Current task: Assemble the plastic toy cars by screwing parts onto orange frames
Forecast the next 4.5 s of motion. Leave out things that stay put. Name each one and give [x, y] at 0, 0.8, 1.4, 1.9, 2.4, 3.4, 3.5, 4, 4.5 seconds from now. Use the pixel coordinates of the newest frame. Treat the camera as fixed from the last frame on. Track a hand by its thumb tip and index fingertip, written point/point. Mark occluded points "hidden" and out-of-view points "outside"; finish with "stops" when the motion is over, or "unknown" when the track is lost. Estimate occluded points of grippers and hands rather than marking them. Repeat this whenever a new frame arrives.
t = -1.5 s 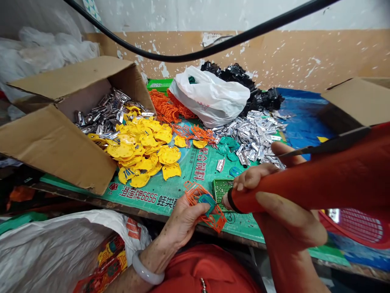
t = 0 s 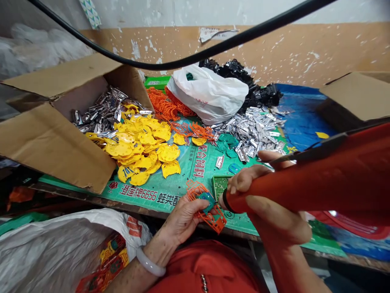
red electric screwdriver: [320, 177] [327, 145] [287, 153] [286, 153] [287, 152] [298, 177] [297, 177] [296, 174] [305, 178]
orange toy car frame with teal part: [207, 205] [202, 198] [206, 204] [206, 204] [204, 203] stops
left hand: [210, 204]/[210, 194] [208, 196]/[206, 188] [209, 200]/[206, 192] [209, 201]/[206, 192] [207, 199]/[203, 188] [208, 201]/[209, 189] [208, 202]/[209, 191] [210, 201]/[210, 194] [209, 195]/[209, 190]
right hand: [248, 195]/[263, 154] [254, 160]/[265, 161] [236, 164]/[248, 161] [234, 165]/[246, 161] [236, 165]/[244, 165] [239, 190]/[255, 161] [237, 191]/[254, 161] [236, 193]/[248, 154] [219, 202]/[231, 166]

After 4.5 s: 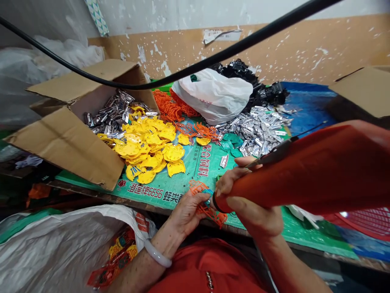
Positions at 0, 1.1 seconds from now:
red electric screwdriver: [308, 173] [342, 102]
orange toy car frame with teal part: [207, 202] [200, 194]
right hand: [224, 196]/[235, 163] [264, 157]/[363, 118]

